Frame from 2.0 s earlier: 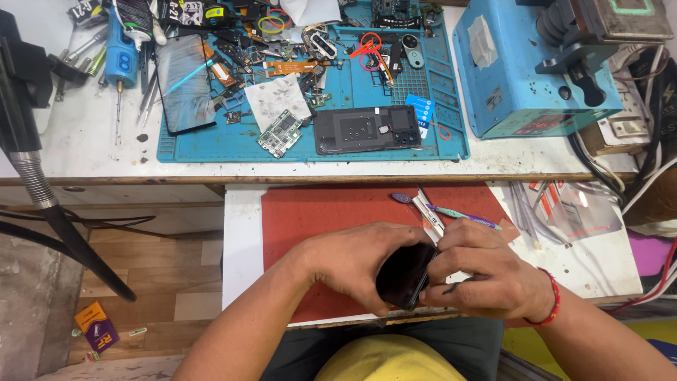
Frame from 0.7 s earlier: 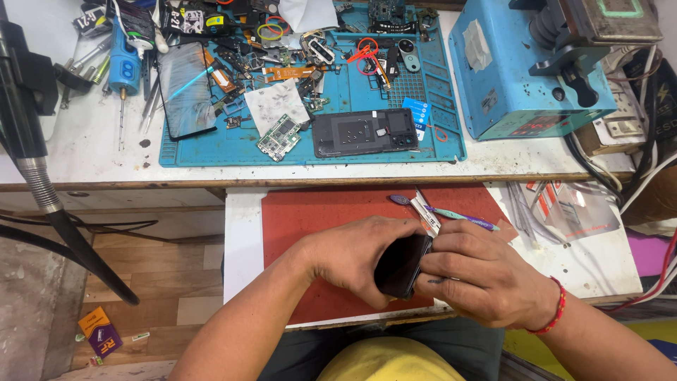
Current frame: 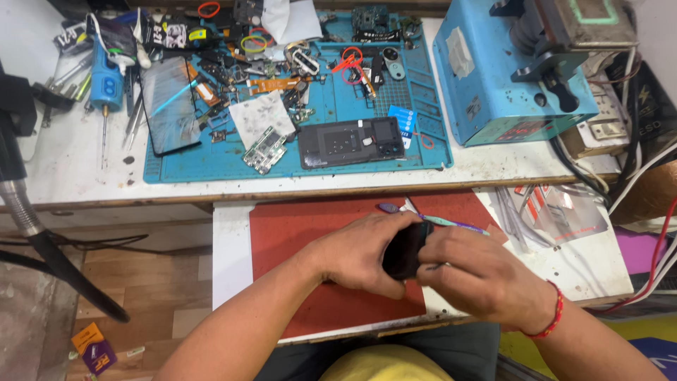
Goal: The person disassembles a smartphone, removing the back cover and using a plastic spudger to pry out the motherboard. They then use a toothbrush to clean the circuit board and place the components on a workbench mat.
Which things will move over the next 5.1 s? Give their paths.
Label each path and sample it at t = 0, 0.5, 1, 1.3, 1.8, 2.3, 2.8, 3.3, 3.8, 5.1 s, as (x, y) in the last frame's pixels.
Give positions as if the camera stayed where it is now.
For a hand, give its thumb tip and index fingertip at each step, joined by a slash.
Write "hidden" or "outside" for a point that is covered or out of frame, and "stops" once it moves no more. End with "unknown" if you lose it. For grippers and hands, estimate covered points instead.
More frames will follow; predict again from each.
black smartphone body: (406, 252) (353, 270) (354, 269) (358, 267) (358, 262) (370, 263) (385, 248) (382, 242) (385, 248) (392, 238)
left hand: (400, 294)/(420, 237) (378, 215)/(364, 241) (378, 207)/(367, 233) (376, 205)/(365, 232) (352, 238)/(348, 222) (372, 298)/(398, 225) (372, 286)/(397, 219) (366, 282)/(389, 217) (373, 289)/(384, 221) (388, 284)/(389, 219)
right hand: (431, 281)/(428, 275) (401, 241)/(401, 227) (372, 269)/(375, 249) (368, 282)/(365, 262) (383, 264)/(381, 251) (384, 245)/(390, 226) (401, 241)/(411, 233) (398, 240)/(416, 230) (404, 257)/(425, 236) (410, 243)/(432, 221)

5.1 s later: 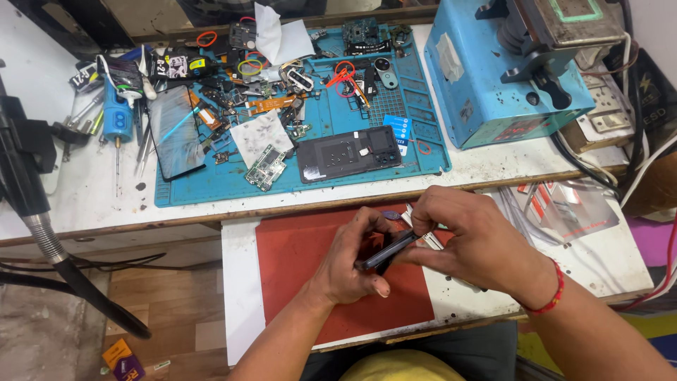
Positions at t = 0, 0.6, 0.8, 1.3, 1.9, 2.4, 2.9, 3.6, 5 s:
black smartphone body: (389, 250) (396, 247) (402, 241) (379, 227) (368, 232) (358, 247) (350, 258) (344, 273) (332, 271)
left hand: (384, 297)/(387, 230) (382, 260)/(397, 217) (392, 250)/(408, 225) (363, 238)/(380, 221) (359, 231)/(362, 232) (358, 232)/(364, 231) (357, 231)/(365, 230) (348, 239)/(363, 257) (324, 267)/(357, 262)
right hand: (407, 253)/(427, 231) (410, 248)/(415, 234) (409, 244)/(417, 228) (396, 225)/(411, 206) (389, 224)/(395, 207) (384, 226)/(381, 214) (378, 235)/(377, 222) (356, 278)/(357, 236) (357, 336)/(350, 283)

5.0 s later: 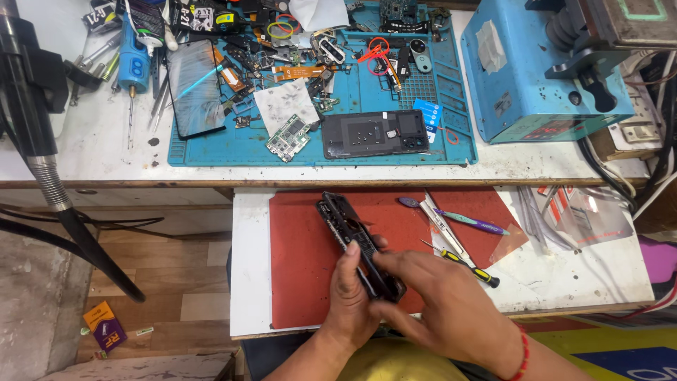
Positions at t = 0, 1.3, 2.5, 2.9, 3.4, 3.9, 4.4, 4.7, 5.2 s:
black smartphone body: (358, 247) (356, 256) (369, 264) (366, 266) (368, 264) (376, 263) (380, 266) (384, 269) (385, 272)
black plastic phone mid-frame: (365, 246) (360, 254) (371, 253) (394, 151) (376, 132) stops
left hand: (348, 242)/(379, 241) (320, 247)/(382, 240) (318, 250)/(398, 251) (320, 253)/(386, 232) (324, 250)/(403, 245) (343, 249)/(403, 246) (347, 251)/(401, 258) (353, 253)/(407, 264) (354, 258)/(407, 264)
right hand: (381, 313)/(379, 259) (382, 275)/(377, 236) (390, 220)/(388, 192) (427, 135)/(446, 115) (407, 132)/(437, 120) (392, 229)/(392, 220) (379, 251)/(379, 239) (388, 252)/(396, 238) (406, 254)/(408, 247)

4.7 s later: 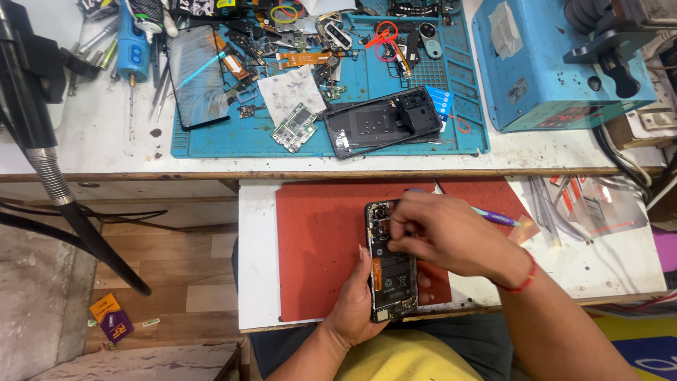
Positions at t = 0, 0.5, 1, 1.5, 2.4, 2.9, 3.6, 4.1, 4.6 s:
black smartphone body: (391, 261) (393, 264) (392, 264) (394, 263) (400, 268) (398, 269) (400, 270) (402, 303) (420, 319)
left hand: (360, 245)/(415, 256) (360, 250)/(415, 256) (361, 250)/(414, 260) (366, 250)/(416, 254) (374, 254)/(427, 270) (376, 254)/(419, 270) (372, 255)/(423, 269) (396, 293)/(422, 286) (424, 313)/(423, 282)
right hand: (396, 244)/(404, 230) (415, 246)/(416, 238) (409, 248)/(430, 241) (428, 247)/(427, 238) (412, 251)/(412, 240) (413, 250)/(418, 241) (415, 259)/(431, 250) (442, 292)/(442, 249) (438, 310)/(443, 284)

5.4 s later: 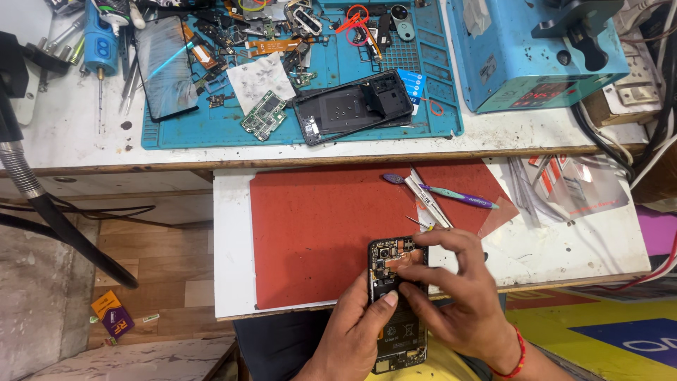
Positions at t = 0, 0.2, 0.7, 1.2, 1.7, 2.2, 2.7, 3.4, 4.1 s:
black smartphone body: (398, 304) (391, 305) (359, 254) (353, 249) (358, 249) stops
white utility knife: (429, 203) (429, 203) (429, 203) (429, 203) (441, 199) (443, 180) (452, 229) (433, 242) (452, 217)
left hand: (393, 295)/(402, 263) (385, 288)/(395, 265) (353, 242)/(356, 227) (363, 240)/(344, 195) (381, 260)/(348, 204) (375, 253)/(349, 213) (372, 256)/(347, 215) (372, 258)/(348, 216) (374, 254)/(346, 205)
right hand: (407, 289)/(406, 271) (432, 259)/(436, 238) (414, 231)/(413, 217) (459, 254)/(461, 240) (443, 221)/(455, 218) (450, 216)/(446, 196) (437, 225)/(442, 223) (414, 231)/(415, 223) (445, 215)/(436, 217)

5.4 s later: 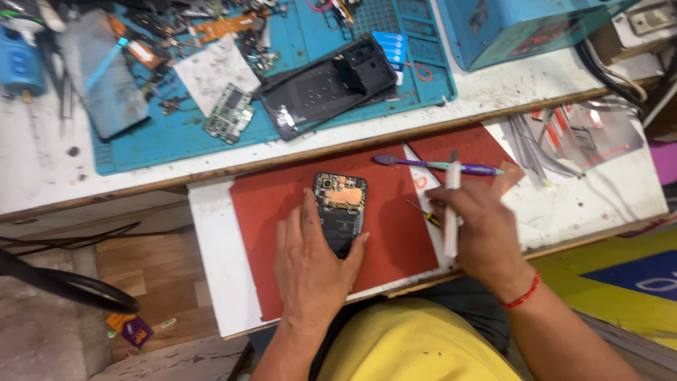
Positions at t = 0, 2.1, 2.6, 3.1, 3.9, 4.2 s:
thin metal tweezers: hidden hidden hidden (391, 235) (418, 241) (434, 233)
left hand: (364, 238)/(304, 189) (15, 67)/outside outside (379, 253)/(368, 250) (371, 261)/(365, 248) (389, 262)/(388, 251)
right hand: (438, 211)/(429, 196) (402, 227)/(408, 222) (402, 242)/(409, 235) (400, 268)/(399, 225) (407, 246)/(405, 238) (417, 248)/(411, 232)

